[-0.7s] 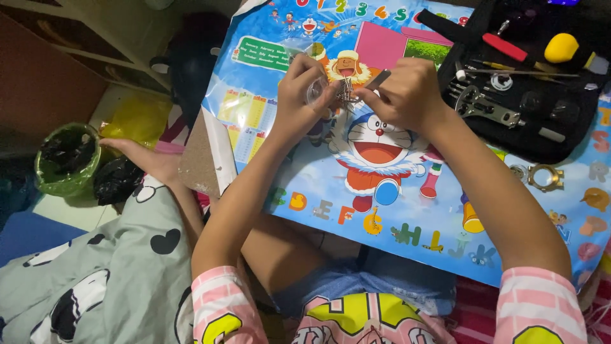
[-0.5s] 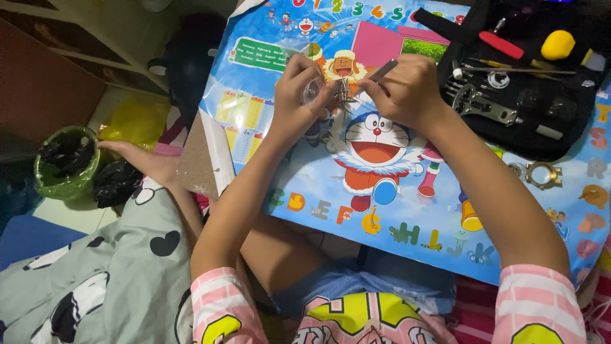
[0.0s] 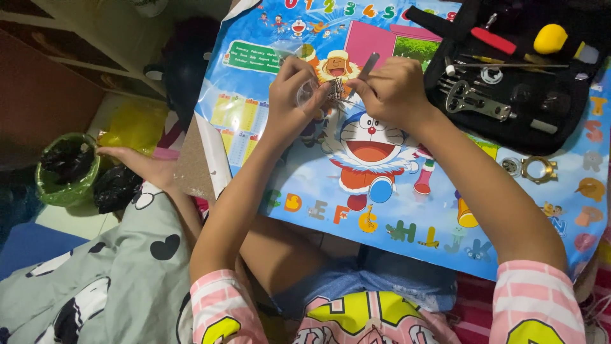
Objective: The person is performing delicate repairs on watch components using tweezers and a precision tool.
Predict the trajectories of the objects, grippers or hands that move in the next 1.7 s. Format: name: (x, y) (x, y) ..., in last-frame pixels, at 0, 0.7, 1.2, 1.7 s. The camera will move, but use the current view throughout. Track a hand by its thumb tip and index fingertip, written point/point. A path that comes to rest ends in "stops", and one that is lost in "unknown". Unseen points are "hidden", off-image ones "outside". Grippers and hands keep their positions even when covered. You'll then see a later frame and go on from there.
metal tweezers: (366, 70) (371, 55) hidden hidden
right hand: (352, 80)/(367, 91) (351, 59)/(373, 94) outside outside

